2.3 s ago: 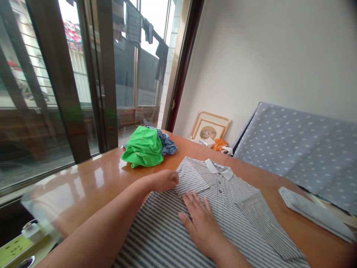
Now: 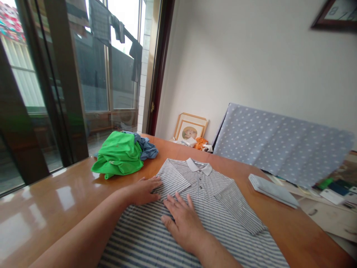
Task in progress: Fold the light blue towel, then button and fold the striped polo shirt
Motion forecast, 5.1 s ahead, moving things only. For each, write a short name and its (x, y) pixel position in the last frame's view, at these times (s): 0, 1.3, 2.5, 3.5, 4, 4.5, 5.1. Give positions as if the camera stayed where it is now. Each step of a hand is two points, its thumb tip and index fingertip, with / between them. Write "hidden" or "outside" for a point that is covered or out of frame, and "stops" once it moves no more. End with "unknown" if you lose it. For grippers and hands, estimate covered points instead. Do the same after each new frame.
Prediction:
left hand: (160, 198)/(164, 184) (161, 191)/(164, 189) stops

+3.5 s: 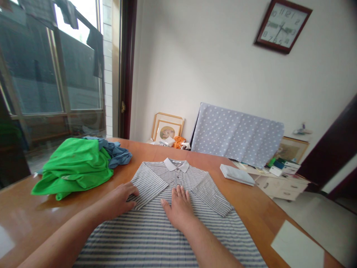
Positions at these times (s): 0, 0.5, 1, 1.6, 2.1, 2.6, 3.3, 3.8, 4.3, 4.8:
striped polo shirt: (172, 217) (174, 220) (173, 224) (171, 225) (170, 230) (167, 246) (171, 256) (171, 255) (169, 261) (170, 253)
left hand: (135, 204)/(139, 199) (135, 203)/(139, 198) (135, 201)/(139, 197) (134, 202)/(139, 198) (136, 202)/(141, 197) (133, 209)/(138, 197) (122, 248)/(127, 220) (120, 248)/(124, 225) stops
right hand: (163, 200)/(174, 189) (160, 201)/(172, 188) (159, 200)/(171, 187) (159, 201)/(170, 187) (168, 211)/(175, 198) (223, 230)/(224, 219) (235, 251)/(237, 231) (234, 250)/(237, 230) unknown

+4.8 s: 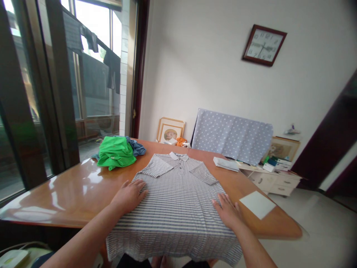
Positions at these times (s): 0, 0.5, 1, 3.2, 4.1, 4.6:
striped polo shirt: (176, 201) (176, 202) (175, 200) (180, 199) (178, 178) (176, 173)
left hand: (148, 192)/(148, 185) (146, 195)/(146, 188) (144, 201)/(144, 198) (126, 213)/(126, 213) (142, 162)/(143, 160) (148, 151)/(150, 150)
right hand: (215, 202)/(219, 194) (214, 202)/(219, 195) (219, 207)/(216, 203) (248, 213)/(249, 206) (222, 171)/(221, 167) (213, 157)/(213, 157)

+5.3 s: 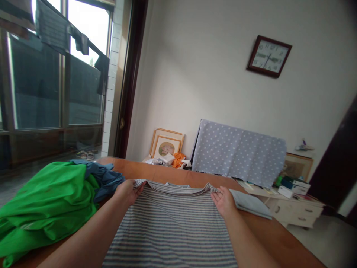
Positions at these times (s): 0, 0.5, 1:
right hand: (220, 188)/(219, 188) (218, 189)/(216, 189) (204, 188)/(202, 188)

